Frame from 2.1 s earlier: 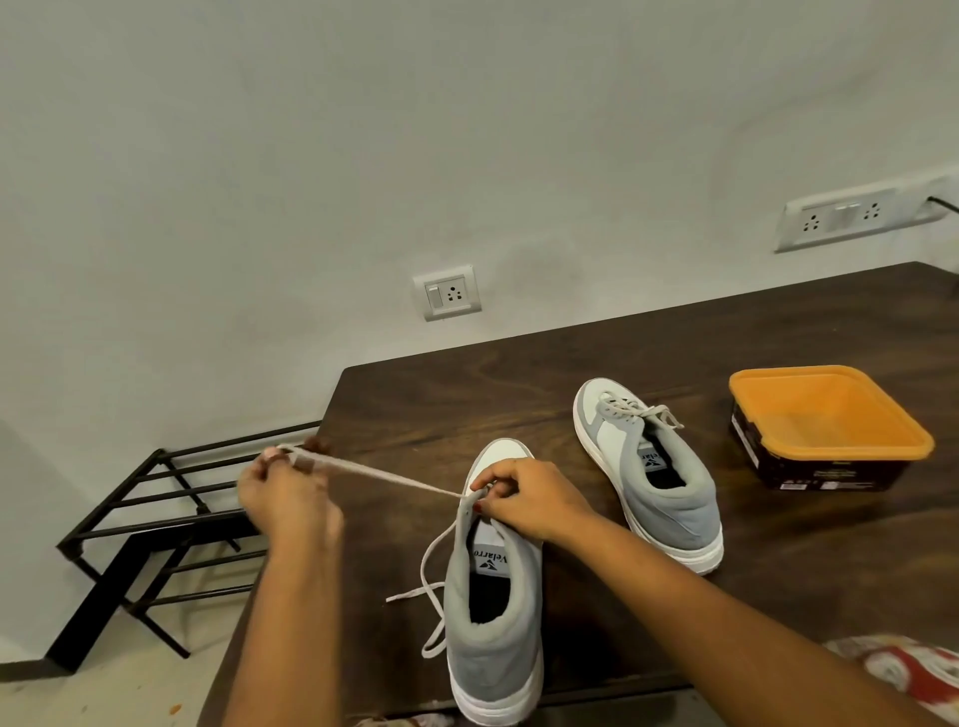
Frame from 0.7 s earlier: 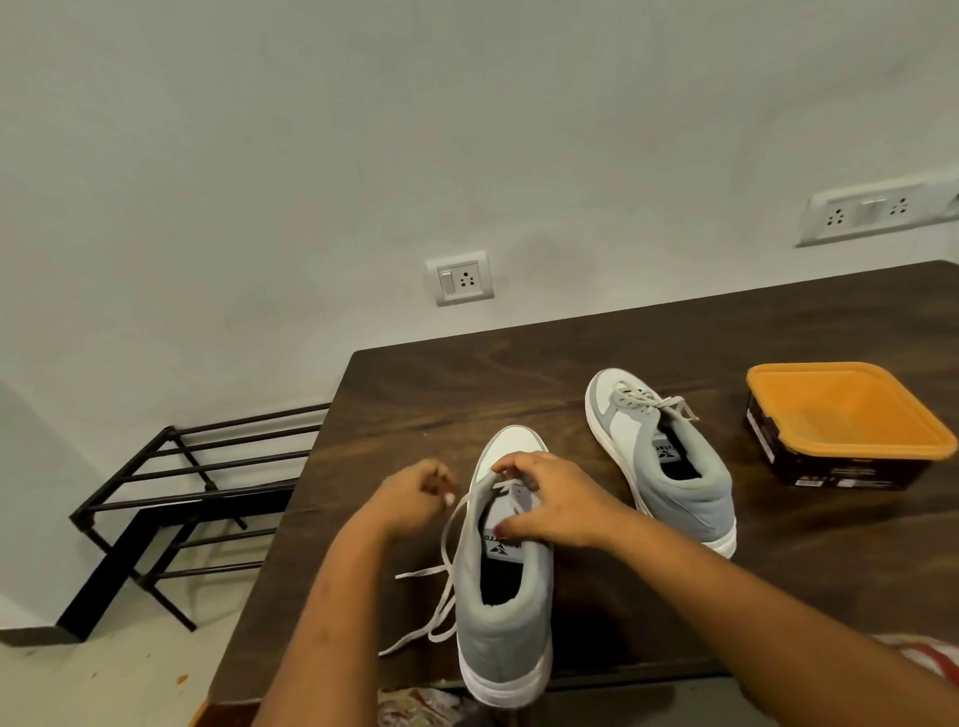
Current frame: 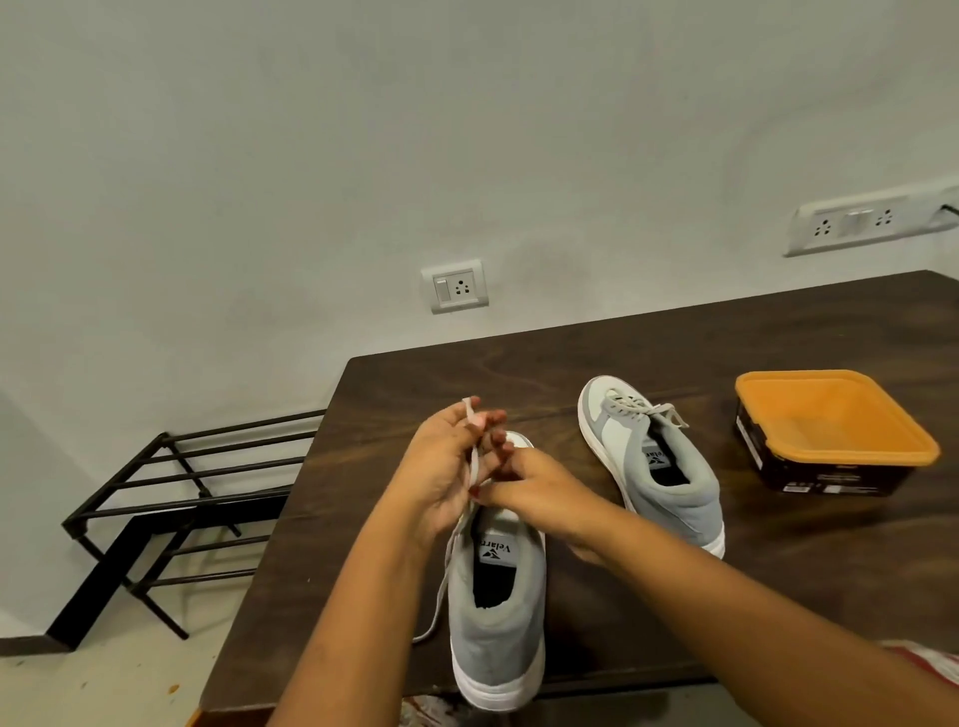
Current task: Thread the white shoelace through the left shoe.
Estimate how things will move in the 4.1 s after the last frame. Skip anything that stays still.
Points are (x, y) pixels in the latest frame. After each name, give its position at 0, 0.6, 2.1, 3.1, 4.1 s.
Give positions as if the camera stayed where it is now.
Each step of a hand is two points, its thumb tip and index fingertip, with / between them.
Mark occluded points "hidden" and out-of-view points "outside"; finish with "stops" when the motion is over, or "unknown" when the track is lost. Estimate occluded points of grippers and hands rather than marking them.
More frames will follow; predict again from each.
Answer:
white shoelace: (474, 480) (488, 483) (511, 480) (529, 475) (552, 469)
left hand: (480, 415)/(492, 398) (409, 478)/(387, 455) (513, 473)/(514, 479) (503, 485)/(511, 475) (498, 465)/(507, 459)
right hand: (472, 494)/(467, 496) (532, 447)/(527, 468) (540, 512)/(520, 504) (590, 421)/(580, 410) (668, 310)/(654, 307)

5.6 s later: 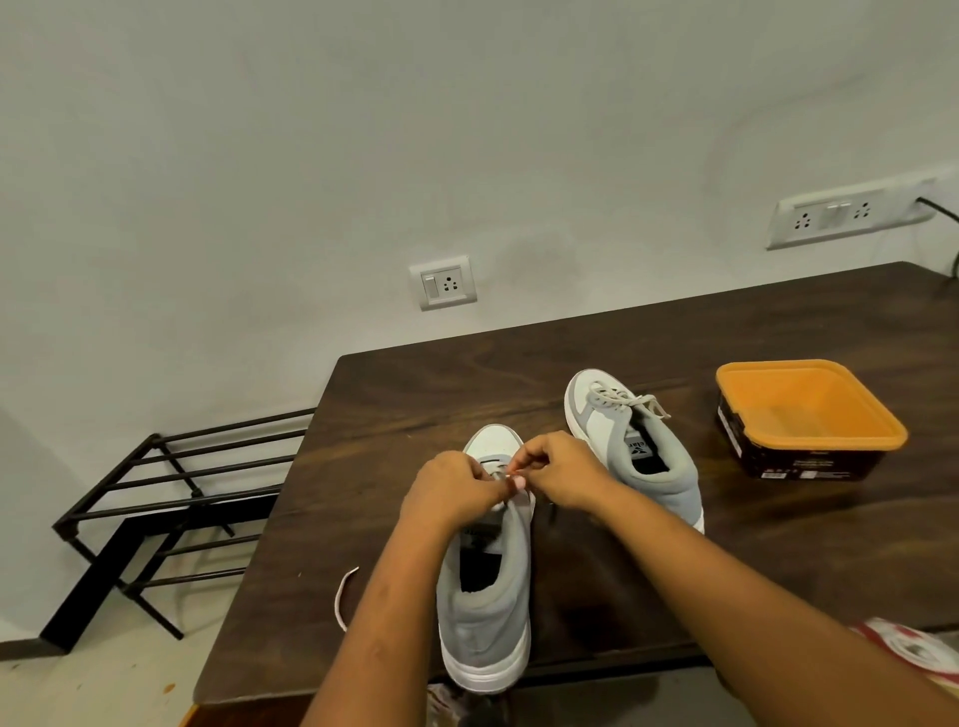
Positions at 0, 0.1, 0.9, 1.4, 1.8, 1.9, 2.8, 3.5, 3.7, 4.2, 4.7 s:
white shoelace: (505, 474) (505, 475) (476, 478) (471, 473) (470, 477) (470, 478) (478, 477) (453, 482) (450, 504) (469, 482) (451, 456)
left hand: (519, 478)/(494, 507) (510, 487)/(489, 508) (456, 492)/(464, 480) (450, 483)/(462, 481) (457, 499)/(471, 493) (453, 497)/(466, 498) (445, 482)/(450, 490) (389, 412)/(401, 429) (395, 583)/(388, 603) (442, 500)/(455, 504) (431, 401)/(440, 368)
right hand: (516, 474)/(506, 474) (521, 467)/(508, 469) (501, 473)/(483, 473) (485, 481)/(482, 460) (478, 483)/(467, 472) (477, 484)/(463, 477) (456, 510)/(523, 439) (455, 499)/(511, 460) (467, 498)/(507, 456) (482, 495)/(501, 468) (463, 447)/(462, 452)

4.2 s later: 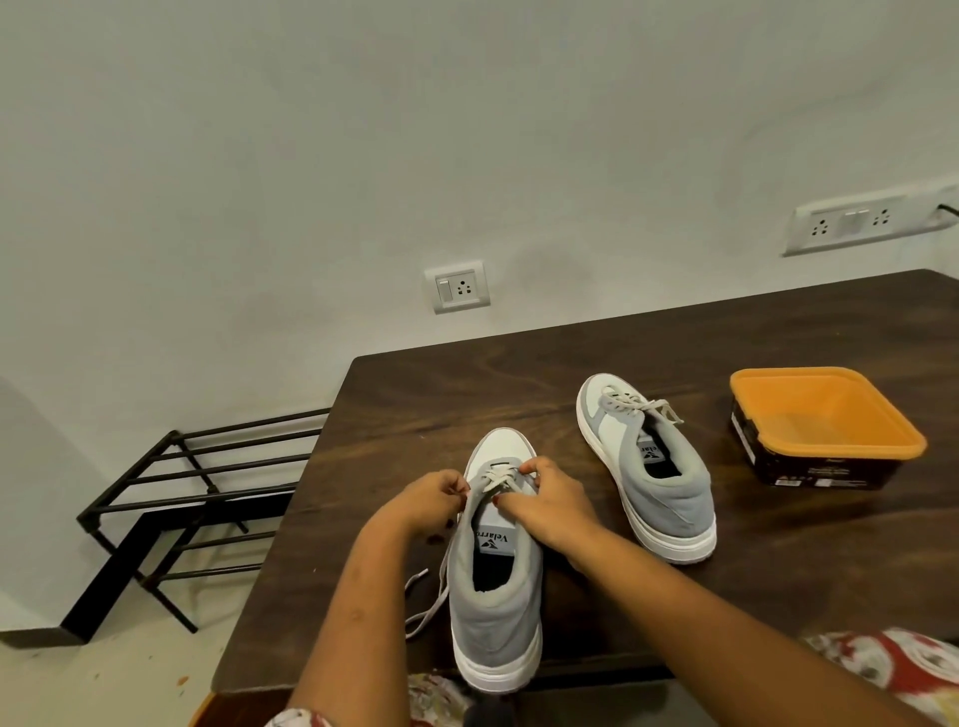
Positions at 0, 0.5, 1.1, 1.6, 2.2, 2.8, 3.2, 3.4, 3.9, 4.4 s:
white shoelace: (482, 483) (465, 456) (483, 474) (518, 463) (509, 472) (524, 475) (518, 479) (519, 480) (523, 477) (529, 469)
left hand: (456, 500)/(468, 504) (447, 402)/(456, 369) (400, 479)/(414, 474) (520, 438)/(526, 455) (505, 474)/(500, 462) (513, 486)/(517, 467) (500, 475)/(506, 472) (505, 472)/(512, 472) (507, 470)/(507, 459) (498, 474)/(501, 448)
right hand: (495, 496)/(514, 470) (478, 448)/(476, 453) (523, 432)/(511, 452) (522, 436)/(518, 454) (523, 495)/(512, 495) (536, 506)/(522, 499) (535, 504)/(521, 496) (533, 505)/(519, 495) (533, 482)/(521, 491) (613, 406)/(593, 394)

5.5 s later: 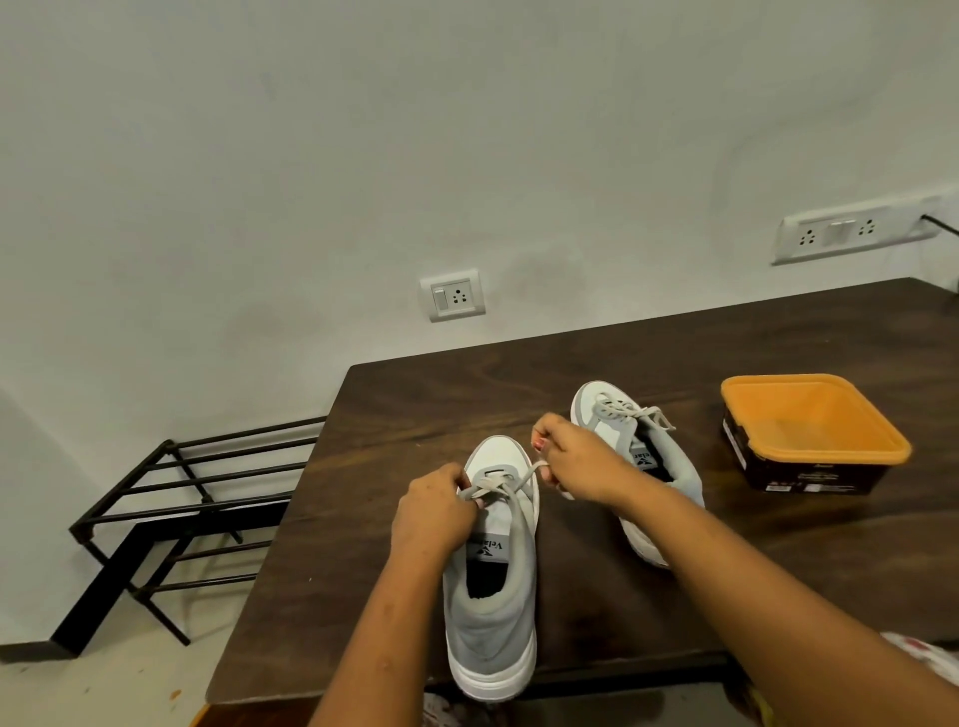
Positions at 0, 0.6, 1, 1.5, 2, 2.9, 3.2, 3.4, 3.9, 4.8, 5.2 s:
white shoelace: (506, 483) (520, 489) (508, 493) (483, 497) (475, 499) (457, 497) (457, 497) (458, 505) (462, 488) (468, 485) (468, 469)
left hand: (471, 497)/(471, 490) (537, 503)/(498, 514) (507, 522)/(489, 522) (460, 511)/(465, 512) (462, 513)/(470, 515) (440, 490)/(451, 488) (359, 422)/(353, 424) (435, 490)/(428, 499) (424, 451)/(425, 478) (438, 464)/(449, 477) (469, 412)/(464, 391)
right hand: (544, 440)/(536, 452) (537, 468)/(535, 479) (526, 482)/(514, 495) (505, 489)/(485, 493) (480, 499)/(477, 492) (475, 534)/(462, 484) (484, 525)/(477, 474) (483, 525)/(492, 472) (483, 516)/(506, 469) (491, 511)/(505, 468) (470, 479)/(463, 478)

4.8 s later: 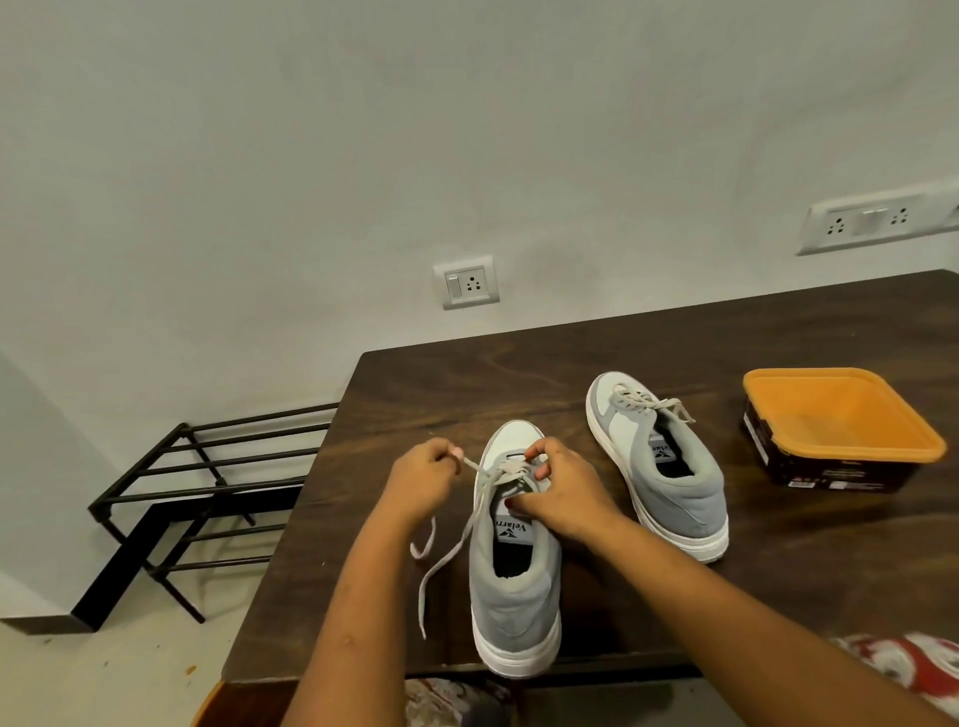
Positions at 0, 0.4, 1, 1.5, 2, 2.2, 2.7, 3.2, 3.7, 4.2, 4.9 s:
white shoelace: (484, 475) (485, 459) (484, 454) (520, 459) (514, 471) (513, 479) (525, 473) (528, 472) (535, 474) stops
left hand: (453, 453)/(464, 466) (486, 401)/(481, 379) (467, 414)/(442, 402) (511, 416)/(528, 407) (509, 472)/(512, 469) (510, 491)/(510, 484) (530, 469)/(536, 470) (519, 465)/(534, 467) (519, 460)/(532, 456) (524, 462)/(536, 463) (525, 471)/(534, 469)
right hand: (507, 501)/(521, 459) (487, 469)/(479, 468) (482, 485)/(482, 488) (530, 445)/(511, 453) (519, 481)/(534, 469) (532, 490)/(534, 497) (541, 497)/(537, 493) (545, 495)/(537, 492) (542, 495)/(534, 492) (541, 494)/(537, 489) (537, 477)/(536, 487)

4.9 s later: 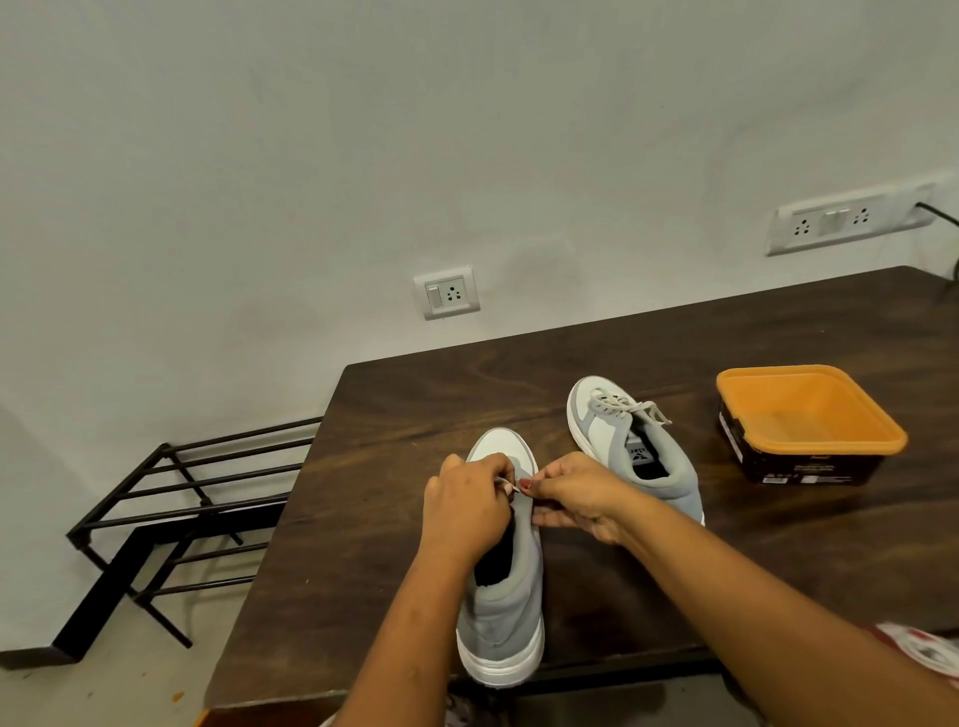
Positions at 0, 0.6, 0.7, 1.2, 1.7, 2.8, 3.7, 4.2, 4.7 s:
white shoelace: (514, 484) (512, 487) (513, 482) (517, 478) (497, 476) (497, 482) (465, 438) (458, 443) (484, 453)
left hand: (503, 479)/(513, 477) (504, 472)/(506, 468) (485, 473)/(495, 464) (493, 487)/(473, 490) (465, 483)/(477, 487) (442, 463)/(445, 454) (439, 377)/(470, 375) (435, 368)/(468, 365) (439, 373)/(467, 401)
right hand: (516, 484)/(515, 495) (530, 485)/(520, 488) (552, 469)/(539, 463) (603, 370)/(589, 366) (519, 474)/(528, 492) (570, 458)/(558, 469) (435, 492)/(451, 479) (445, 489)/(455, 489) (511, 369)/(482, 370)

